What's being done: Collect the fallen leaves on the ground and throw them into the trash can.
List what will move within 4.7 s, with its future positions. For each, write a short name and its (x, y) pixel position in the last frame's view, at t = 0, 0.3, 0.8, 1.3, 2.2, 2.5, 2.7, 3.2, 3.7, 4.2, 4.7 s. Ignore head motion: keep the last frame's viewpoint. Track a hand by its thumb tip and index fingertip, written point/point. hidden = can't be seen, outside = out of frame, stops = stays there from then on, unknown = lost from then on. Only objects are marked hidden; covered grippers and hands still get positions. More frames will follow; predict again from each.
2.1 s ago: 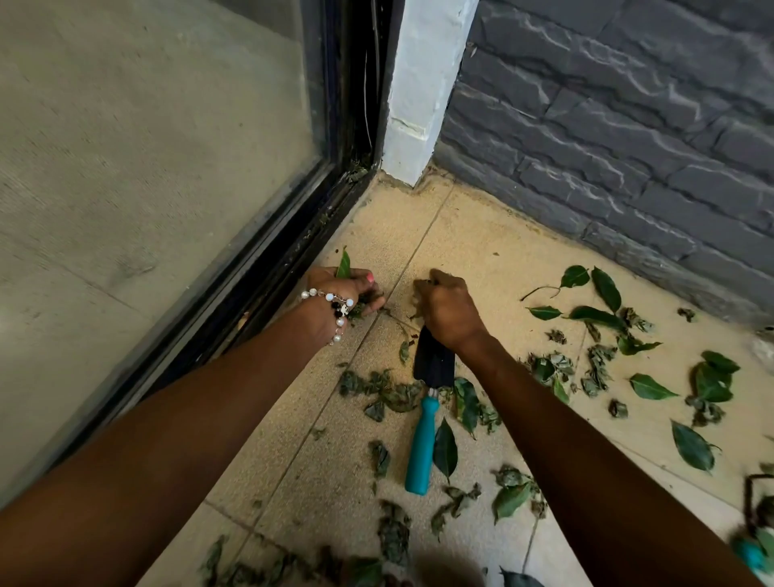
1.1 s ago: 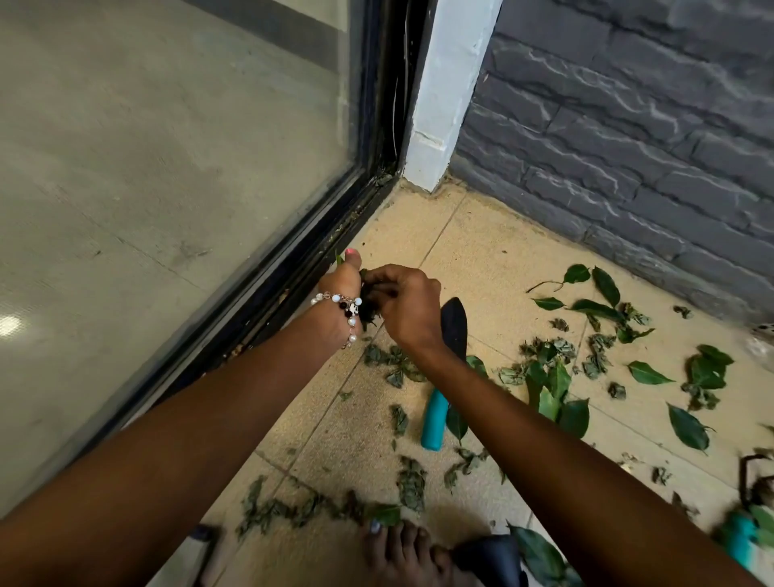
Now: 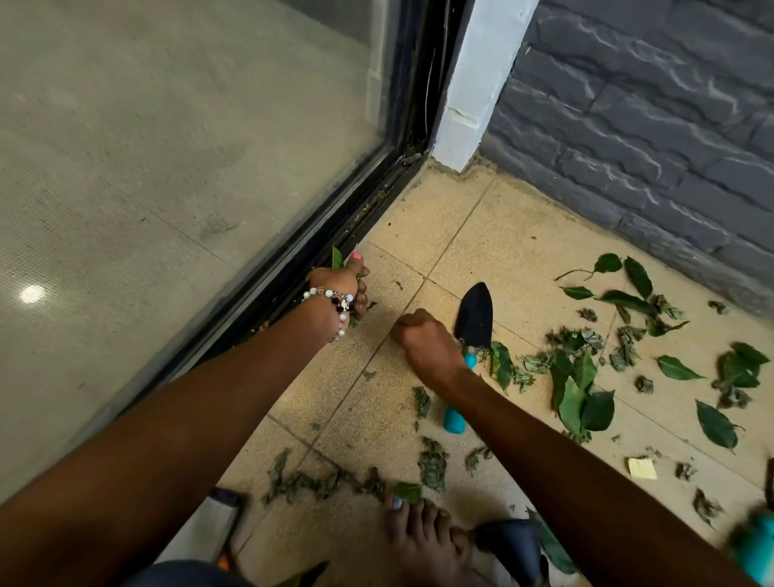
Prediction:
bunch of green and dried leaves: (356, 297) (342, 297) (357, 312) (345, 314) (344, 311) (328, 308) (314, 309) (330, 310) (375, 297) (402, 332) (397, 324)
left hand: (359, 254)/(369, 275) (348, 251)/(358, 271) (365, 268)/(374, 287) (353, 280)/(358, 293) (340, 265)/(352, 290) (335, 267)/(330, 287) (319, 267)/(320, 290) (326, 270)/(332, 286) (368, 254)/(375, 272) (410, 284)/(411, 301) (404, 298)/(396, 312)
right hand: (405, 336)/(392, 327) (399, 300)/(389, 281) (418, 363)/(409, 329) (391, 350)/(375, 327) (352, 295)/(346, 282) (363, 283)/(345, 269) (365, 319)/(353, 298) (379, 382)/(362, 373) (392, 318)/(384, 306) (407, 320)/(401, 312) (430, 455)/(412, 415)

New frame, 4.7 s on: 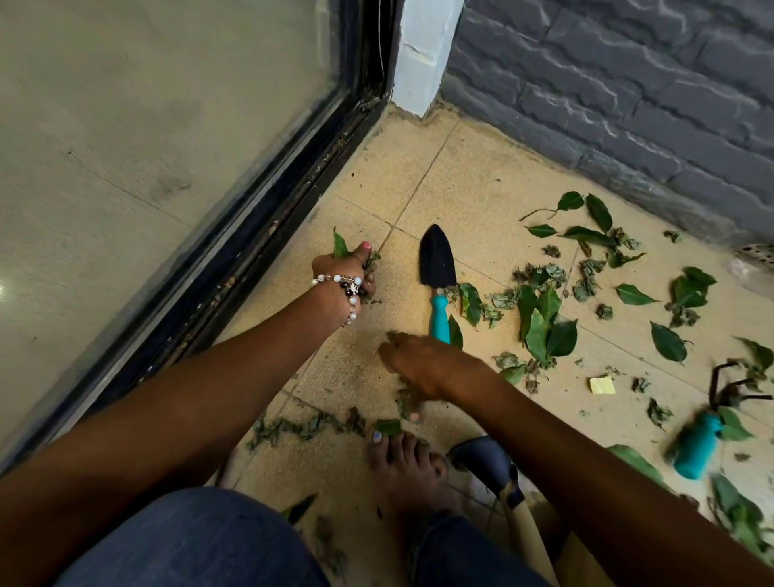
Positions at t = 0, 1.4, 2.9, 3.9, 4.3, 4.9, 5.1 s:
bunch of green and dried leaves: (368, 272) (393, 283) (414, 289) (408, 288) (405, 286) (401, 287) (404, 281)
dark green oval leaf: (455, 333) (455, 333) (461, 335) (433, 324) (440, 326) (437, 333) (452, 318)
left hand: (372, 246)/(365, 261) (400, 255)/(391, 268) (422, 263)/(412, 277) (415, 259)/(409, 275) (409, 257)/(402, 274) (407, 257)/(400, 273) (408, 253)/(400, 268)
right hand: (408, 392)/(389, 359) (447, 320)/(439, 297) (490, 332)/(477, 324) (446, 336)/(439, 316) (471, 305)/(456, 301) (422, 321)/(440, 331) (449, 299)/(447, 304)

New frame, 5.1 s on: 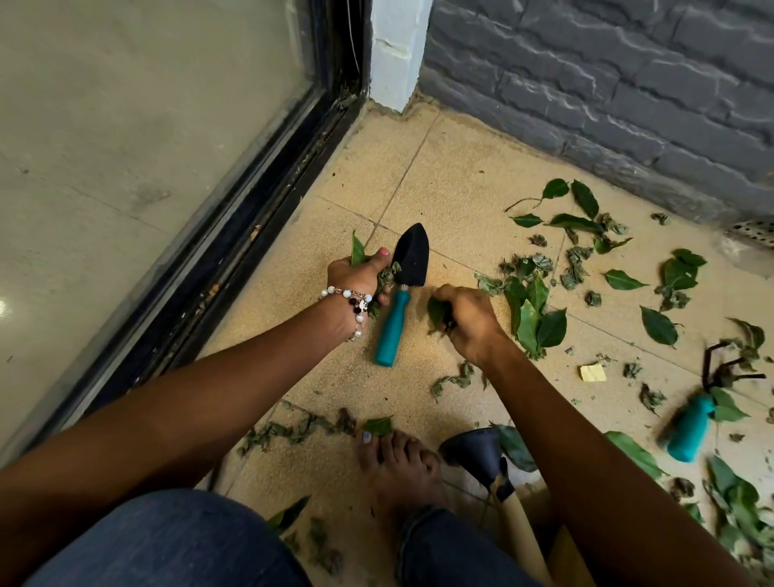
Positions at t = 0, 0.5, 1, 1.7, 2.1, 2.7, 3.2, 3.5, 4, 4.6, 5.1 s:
bunch of green and dried leaves: (387, 278) (411, 168) hidden hidden hidden hidden hidden hidden hidden hidden hidden
dark green oval leaf: (438, 312) (439, 191) hidden hidden hidden hidden hidden hidden hidden hidden hidden
left hand: (389, 250)/(383, 265) (383, 134)/(402, 139) unknown
right hand: (435, 293)/(432, 299) (427, 179)/(441, 144) unknown

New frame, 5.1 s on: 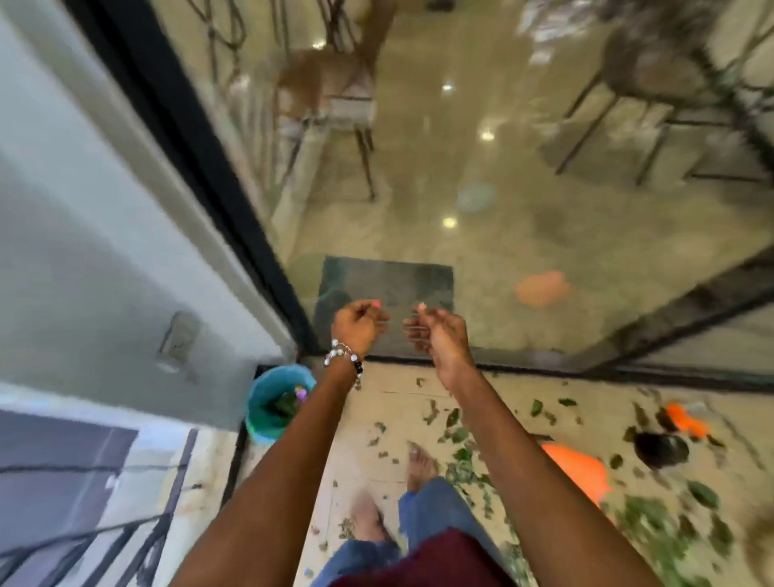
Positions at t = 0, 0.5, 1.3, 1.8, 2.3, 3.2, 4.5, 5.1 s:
left hand: (375, 308)/(381, 309) (770, 379)/outside outside outside outside outside outside outside
right hand: (419, 308)/(411, 312) outside outside outside outside outside outside outside

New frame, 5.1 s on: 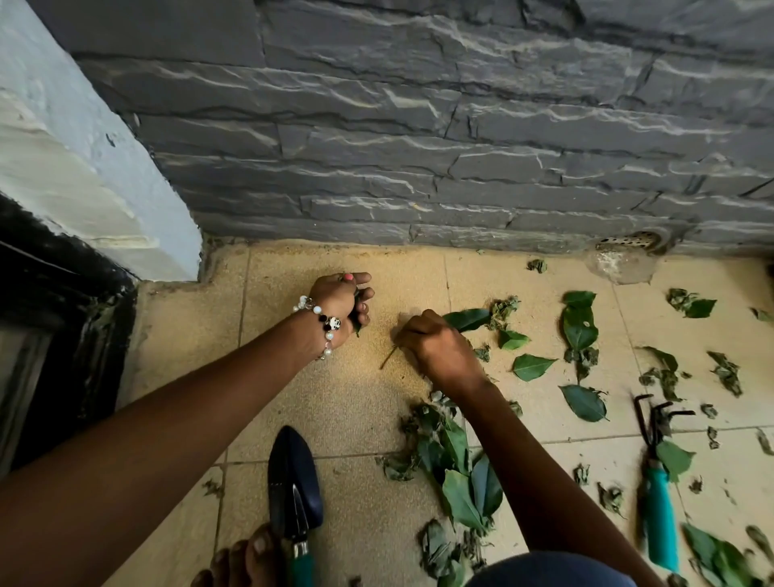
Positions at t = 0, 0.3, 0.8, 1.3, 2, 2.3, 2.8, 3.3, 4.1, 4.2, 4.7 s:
bunch of green leaves: (356, 309) (370, 317) (367, 311) (376, 311) (396, 322) (397, 301) (411, 311) (406, 328) (423, 331) (420, 335) (413, 345)
left hand: (349, 281)/(370, 282) (366, 281)/(387, 287) (362, 272)/(377, 290) (385, 270)/(385, 298) (397, 288)/(410, 305) (387, 247)/(412, 268) (419, 283)/(424, 301) (404, 288)/(407, 312) (432, 281)/(436, 310) (439, 292)/(442, 314) (416, 291)/(431, 323)
right hand: (405, 342)/(389, 331) (407, 301)/(409, 291) (404, 295)/(394, 287) (462, 302)/(462, 301) (453, 305)/(460, 285) (412, 298)/(402, 273) (416, 323)/(430, 270) (433, 369)/(428, 343) (439, 315)/(435, 305) (456, 314)/(443, 309) (436, 388)/(444, 361)

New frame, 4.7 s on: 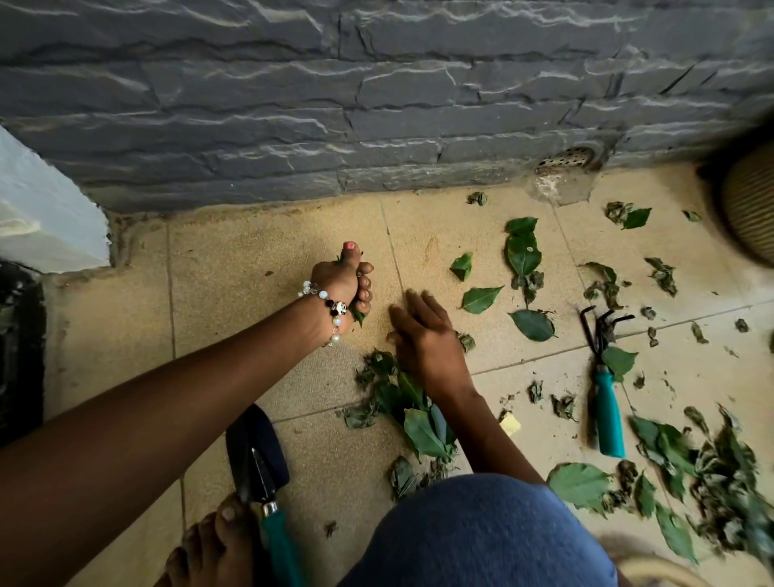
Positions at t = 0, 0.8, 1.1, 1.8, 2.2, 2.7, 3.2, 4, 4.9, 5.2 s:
bunch of green leaves: (357, 297) (381, 284) (368, 274) (334, 260) (352, 264) (344, 265) (352, 267) (395, 272) (403, 290) (398, 298)
left hand: (353, 241)/(371, 271) (367, 228)/(393, 254) (365, 211)/(371, 249) (334, 200)/(334, 238) (338, 203)/(350, 236) (322, 209)/(342, 233) (362, 216)/(357, 241) (382, 228)/(387, 246) (427, 270)/(422, 272) (429, 266)/(424, 275)
right hand: (390, 336)/(395, 308) (392, 268)/(379, 244) (452, 259)/(456, 246) (469, 210)/(474, 206) (374, 246)/(371, 230) (360, 275)/(338, 229) (500, 253)/(502, 218) (402, 265)/(398, 249) (531, 306)/(534, 290) (521, 330)/(513, 312)

